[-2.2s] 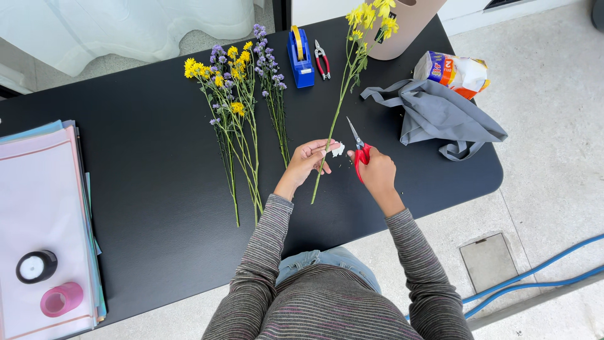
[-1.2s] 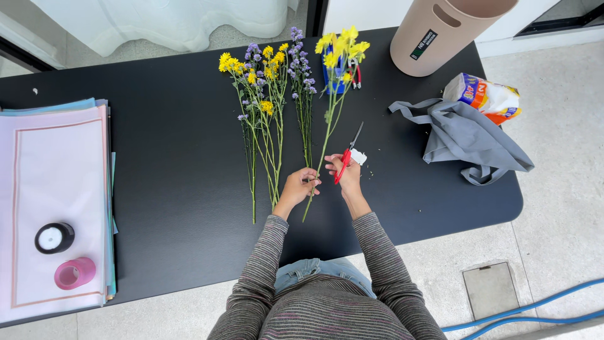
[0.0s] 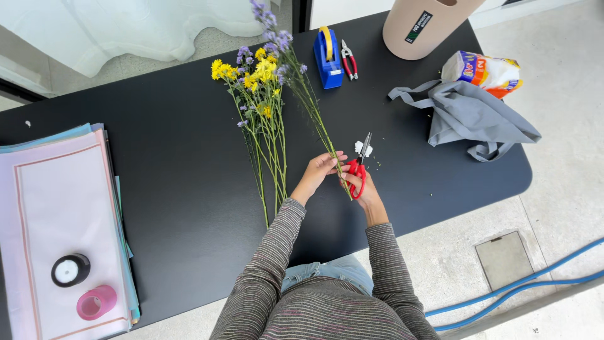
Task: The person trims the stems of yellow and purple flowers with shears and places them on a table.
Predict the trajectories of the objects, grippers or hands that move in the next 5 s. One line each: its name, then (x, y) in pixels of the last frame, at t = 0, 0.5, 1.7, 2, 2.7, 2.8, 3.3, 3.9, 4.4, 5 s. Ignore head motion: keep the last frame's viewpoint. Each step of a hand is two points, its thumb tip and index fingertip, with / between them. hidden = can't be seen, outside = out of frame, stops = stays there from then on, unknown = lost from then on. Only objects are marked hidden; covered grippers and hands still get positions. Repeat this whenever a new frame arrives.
red-handled scissors: (360, 167) (400, 189) (420, 184) (417, 181) (415, 181) (416, 182) (419, 182) (422, 179) (418, 176) (451, 181)
purple flower stem: (308, 99) (352, 96) (388, 99) (385, 99) (380, 102) (379, 102) (383, 101) (375, 102) (373, 102) (356, 110)
left hand: (337, 159)/(342, 151) (378, 164)/(381, 158) (403, 169)/(408, 163) (410, 166)/(413, 164) (415, 168)/(417, 168) (414, 168)/(416, 166) (413, 169)/(420, 167) (406, 169)/(409, 170) (410, 170)/(412, 176) (405, 155)/(409, 152)
right hand: (340, 174)/(342, 166) (390, 189)/(391, 191) (417, 193)/(423, 193) (419, 192)/(426, 190) (417, 190)/(427, 191) (417, 189)/(428, 191) (419, 191)/(430, 193) (417, 187)/(434, 189) (421, 190)/(433, 188) (432, 182)/(427, 185)

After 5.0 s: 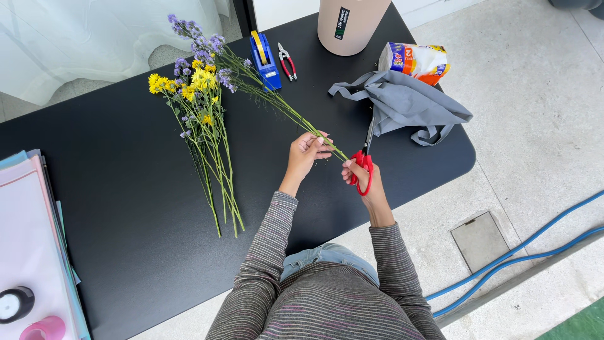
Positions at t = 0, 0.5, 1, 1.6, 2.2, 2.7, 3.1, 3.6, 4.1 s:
red-handled scissors: (364, 157) (343, 167) (344, 165) (359, 157) (351, 158) (341, 161) (351, 136) (368, 106) (371, 118)
purple flower stem: (272, 99) (247, 90) (242, 90) (263, 86) (285, 80) (297, 81) (308, 78) stops
left hand: (322, 138)/(327, 134) (307, 133)/(311, 129) (307, 134)/(311, 129) (308, 132)/(310, 129) (316, 136)/(316, 127) (318, 137)/(316, 131) (318, 144)/(320, 136) (313, 146)/(321, 139) (311, 145)/(318, 137)
right hand: (346, 160)/(344, 164) (332, 174)/(353, 176) (338, 171)/(356, 176) (339, 162)/(341, 159) (333, 164)/(335, 160) (323, 166)/(326, 165) (329, 137)/(335, 132) (340, 111)/(346, 103) (351, 118)/(356, 120)

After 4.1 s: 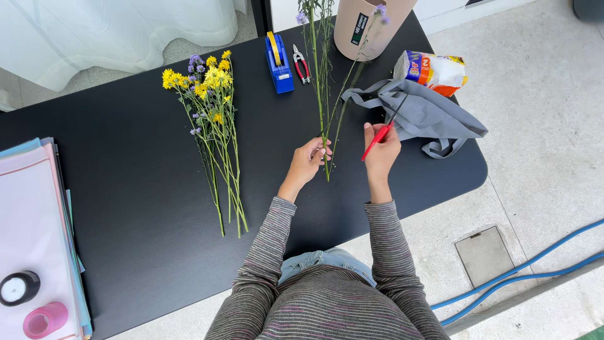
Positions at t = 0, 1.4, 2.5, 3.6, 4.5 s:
red-handled scissors: (386, 127) (368, 130) (337, 157) (356, 152) (346, 158)
purple flower stem: (322, 83) (323, 78) (311, 79) (306, 77) (306, 77)
left hand: (323, 150)/(330, 143) (319, 132)/(322, 138) (308, 136)/(310, 144) (299, 132)/(301, 140) (297, 135)/(298, 145)
right hand: (365, 126)/(370, 128) (346, 131)/(350, 131) (349, 143)/(323, 176) (338, 161)/(362, 155) (351, 152)/(335, 175)

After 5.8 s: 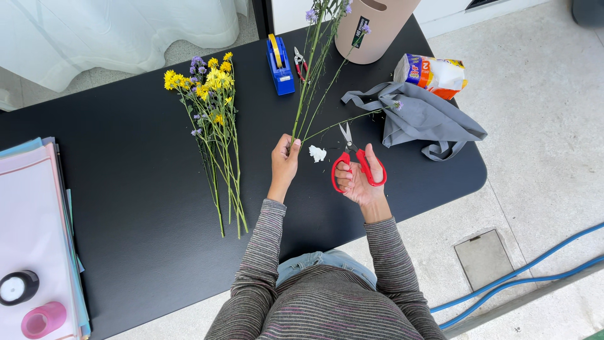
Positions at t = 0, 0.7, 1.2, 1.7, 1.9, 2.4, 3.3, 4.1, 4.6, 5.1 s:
red-handled scissors: (352, 154) (356, 159) (354, 148) (352, 146) (352, 148) (348, 148) (368, 153) (350, 143) stops
purple flower stem: (310, 80) (302, 81) (298, 82) (303, 83) (304, 83) (305, 83) (298, 81) (291, 87) stops
left hand: (295, 139)/(297, 148) (289, 140)/(291, 149) (287, 139)/(289, 147) (290, 140)/(291, 148) (291, 140)/(291, 148) (291, 141)/(292, 149) (287, 140)/(290, 148) (286, 149)/(291, 156) stops
right hand: (371, 143)/(345, 166) (361, 152)/(340, 173) (352, 158)/(366, 148) (354, 157)/(366, 143) (353, 157)/(365, 144) (349, 160)/(360, 147) (355, 153)/(358, 166) (360, 136)/(330, 149) (364, 136)/(332, 147) (365, 137)/(335, 147)

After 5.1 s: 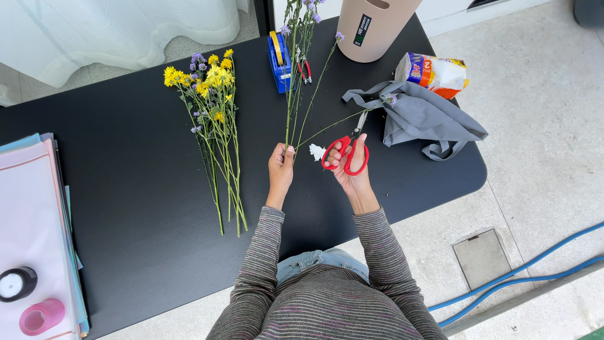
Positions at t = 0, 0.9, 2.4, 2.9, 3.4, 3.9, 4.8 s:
red-handled scissors: (354, 141) (351, 152) (349, 150) (350, 150) (345, 153) (365, 143) (362, 135)
left hand: (290, 147)/(294, 155) (286, 146)/(291, 153) (269, 149)/(271, 158) (271, 150)/(273, 159) (273, 150)/(275, 158) (279, 152)/(280, 160) (286, 159)/(290, 163)
right hand: (367, 136)/(337, 145) (372, 145)/(342, 164) (349, 162)/(361, 151) (350, 164)/(362, 151) (345, 166)/(354, 152) (343, 142)/(345, 147) (336, 137)/(340, 136)

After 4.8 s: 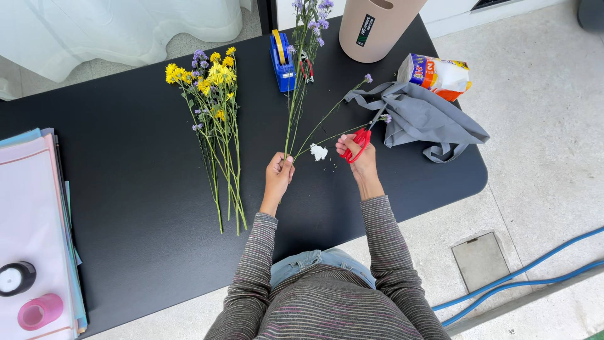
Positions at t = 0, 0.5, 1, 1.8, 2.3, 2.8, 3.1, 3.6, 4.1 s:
red-handled scissors: (365, 134) (366, 133) (370, 131) (374, 139) (394, 148) (366, 172) (364, 161) (355, 152) (358, 163)
purple flower stem: (297, 96) (310, 96) (315, 97) (305, 99) (302, 107) (289, 108) (291, 107) (302, 117) (292, 117)
left hand: (289, 157)/(293, 161) (295, 158)/(299, 161) (300, 159)/(302, 161) (310, 158)/(315, 154) (315, 163)/(319, 159) (307, 161)/(311, 156) (304, 165)/(308, 160) (311, 173)/(314, 167) (301, 167)/(306, 166)
right hand: (339, 137)/(343, 136) (343, 135)/(346, 129) (346, 131)/(353, 128) (350, 147)/(358, 142) (373, 157)/(379, 154) (356, 170)/(349, 175) (362, 156)/(345, 166) (326, 150)/(334, 147) (348, 157)/(341, 164)

